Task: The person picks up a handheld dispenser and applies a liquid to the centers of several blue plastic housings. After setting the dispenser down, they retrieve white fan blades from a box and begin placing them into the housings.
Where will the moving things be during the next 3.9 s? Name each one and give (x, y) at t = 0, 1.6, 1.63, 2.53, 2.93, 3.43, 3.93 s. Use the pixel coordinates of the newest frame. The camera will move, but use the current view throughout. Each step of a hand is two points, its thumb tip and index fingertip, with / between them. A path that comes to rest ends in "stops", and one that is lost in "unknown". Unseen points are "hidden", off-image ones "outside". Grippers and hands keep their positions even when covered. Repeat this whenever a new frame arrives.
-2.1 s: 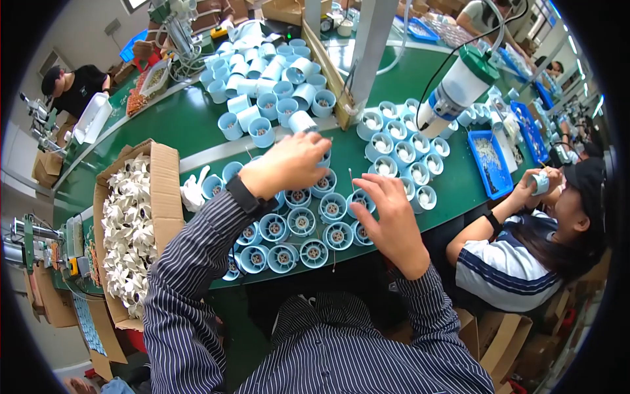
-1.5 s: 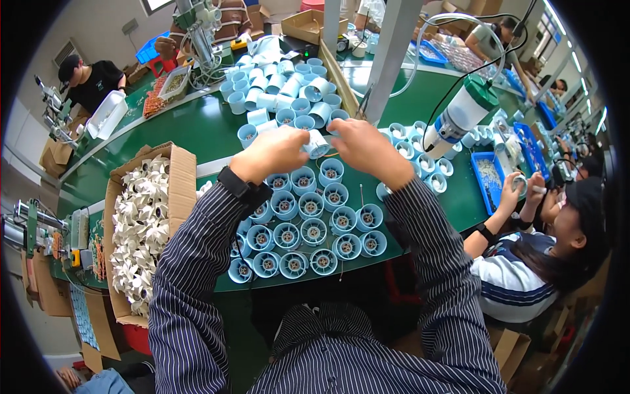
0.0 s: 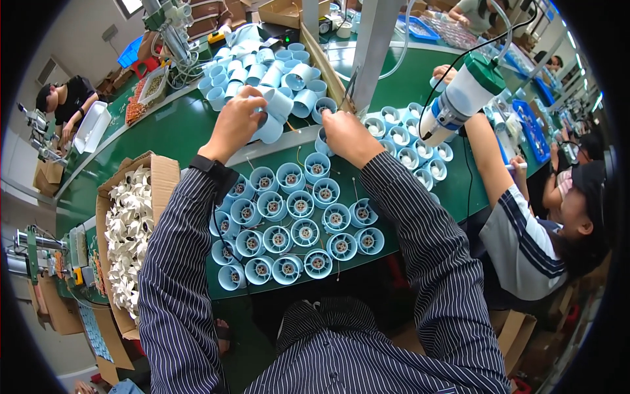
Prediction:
blue plastic housing: (326, 143) (350, 164) stops
blue plastic housing: (268, 128) (320, 167) stops
blue plastic housing: (325, 109) (328, 133) (329, 132) (343, 141) stops
blue plastic housing: hidden hidden hidden (306, 110) (290, 127) (292, 149) (289, 152)
left hand: (263, 115)/(266, 106) (315, 121)/(301, 120) (315, 120)/(302, 119) (302, 117)/(295, 117) (284, 129)/(289, 118) (279, 157)/(288, 153) (260, 143)/(272, 132)
right hand: (332, 127)/(326, 120) (357, 222)/(354, 201) (357, 222)/(355, 199) (337, 180)/(352, 143) (331, 179)/(343, 142) (340, 193)/(343, 163) unknown

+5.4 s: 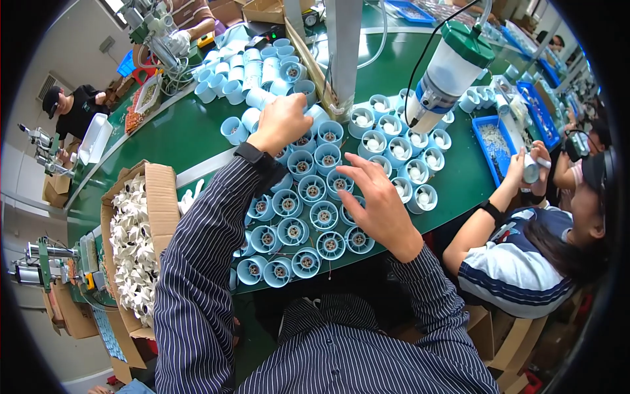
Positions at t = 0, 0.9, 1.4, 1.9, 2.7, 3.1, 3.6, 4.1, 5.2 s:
blue plastic housing: (317, 116) (317, 116) (317, 116) (303, 111) (225, 117) (231, 161) stops
blue plastic housing: (233, 130) (233, 130) (233, 130) (233, 130) (233, 130) (233, 130) (233, 130) (211, 164) (208, 180)
blue plastic housing: hidden hidden hidden hidden (259, 123) (259, 123) (259, 123) (259, 123) (224, 128)
left hand: (301, 113)/(300, 107) (279, 107)/(280, 99) (284, 98)/(285, 95) (300, 106)/(299, 99) (223, 115)/(222, 101) (230, 152)/(234, 141) (227, 132)/(229, 128) (211, 171)/(212, 164) (225, 129)/(218, 122)
right hand: (344, 194)/(343, 169) (343, 199)/(340, 178) (353, 200)/(351, 180) (352, 202)/(350, 183) (350, 204)/(346, 187) (350, 205)/(346, 189) (356, 205)/(352, 190) (357, 209)/(351, 194) (356, 209)/(351, 196)

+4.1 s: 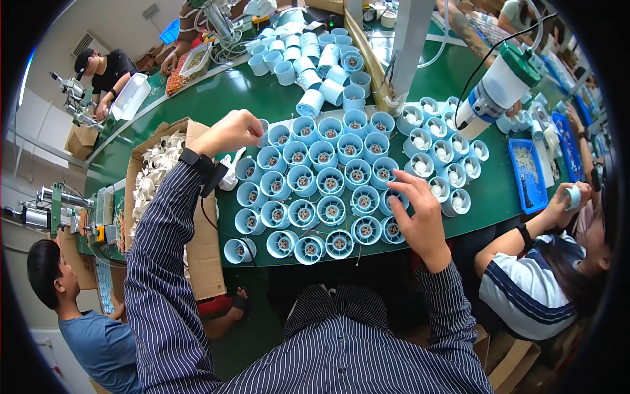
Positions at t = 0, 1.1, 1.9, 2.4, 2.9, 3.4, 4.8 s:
blue plastic housing: (259, 132) (250, 149) stops
blue plastic housing: (310, 103) (276, 102) (240, 145) hidden hidden hidden hidden
blue plastic housing: hidden (304, 93) (304, 93) (307, 102) (305, 99) (308, 116) hidden
left hand: (256, 140)/(258, 134) (279, 102)/(271, 94) (241, 159)/(240, 148) (241, 153)/(244, 141) (238, 162)/(240, 156) (235, 141)/(240, 135) (266, 272)/(237, 256)
right hand: (396, 200)/(394, 185) (395, 201)/(393, 188) (396, 194)/(393, 177) (324, 104)/(318, 89) (318, 105)/(313, 81) (318, 125)/(309, 108) (237, 153)/(238, 148)

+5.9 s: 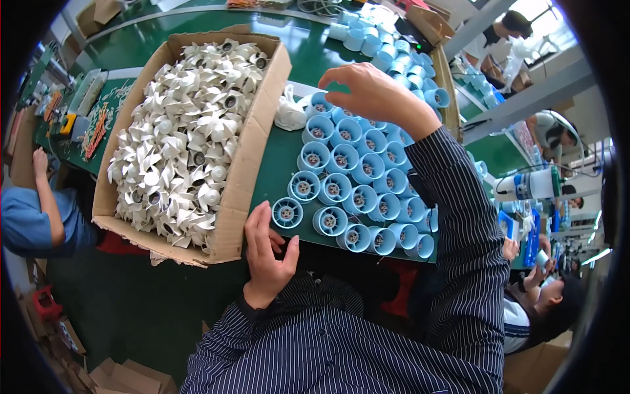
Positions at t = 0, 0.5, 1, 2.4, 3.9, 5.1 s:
white dispenser with green cap: (529, 185) (529, 185) (529, 185) (526, 183) (492, 231) (489, 228)
left hand: (293, 238)/(278, 209) (300, 242)/(274, 209) (351, 268)/(357, 262) (314, 256)/(315, 255) (316, 239)/(316, 234) (251, 220)/(249, 212)
right hand: (330, 94)/(327, 86) (466, 216)/(466, 200) (371, 277)/(368, 265) (521, 201)/(519, 187) (463, 245)/(477, 220) (468, 245)/(481, 218)

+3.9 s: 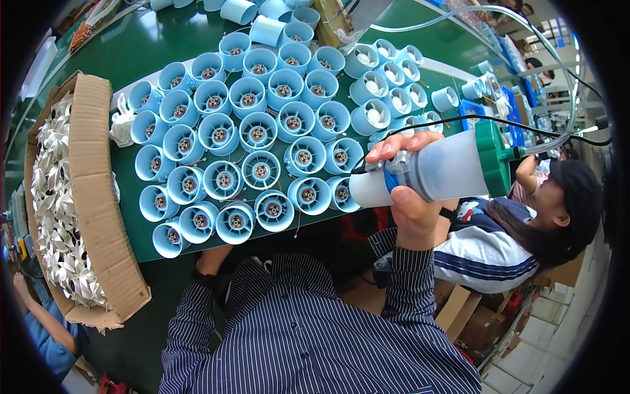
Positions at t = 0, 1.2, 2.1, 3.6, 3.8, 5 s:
white dispenser with green cap: (435, 171) (424, 163) (428, 132) (414, 128) (412, 128) (348, 117)
left hand: (237, 222)/(235, 216) (146, 253)/(142, 246) (128, 225)/(145, 230) unknown
right hand: (392, 198)/(411, 144) (401, 194)/(417, 139) (411, 145)/(426, 97) (403, 135)/(421, 99) (405, 136)/(419, 96) (353, 132)/(376, 88)

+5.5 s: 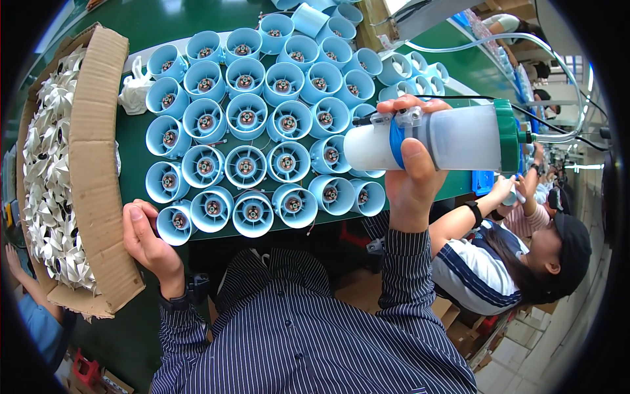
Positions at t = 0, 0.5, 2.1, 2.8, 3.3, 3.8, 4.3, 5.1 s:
white dispenser with green cap: (434, 140) (438, 146) (434, 188) (487, 140) (454, 99) (452, 101) (453, 99) (448, 84)
right hand: (404, 145)/(426, 105) (409, 151)/(433, 110) (412, 217)/(427, 149) (478, 146)/(487, 98) (432, 95)/(443, 68) (429, 97)/(441, 72) (429, 98)/(441, 72) (414, 89)/(432, 52)

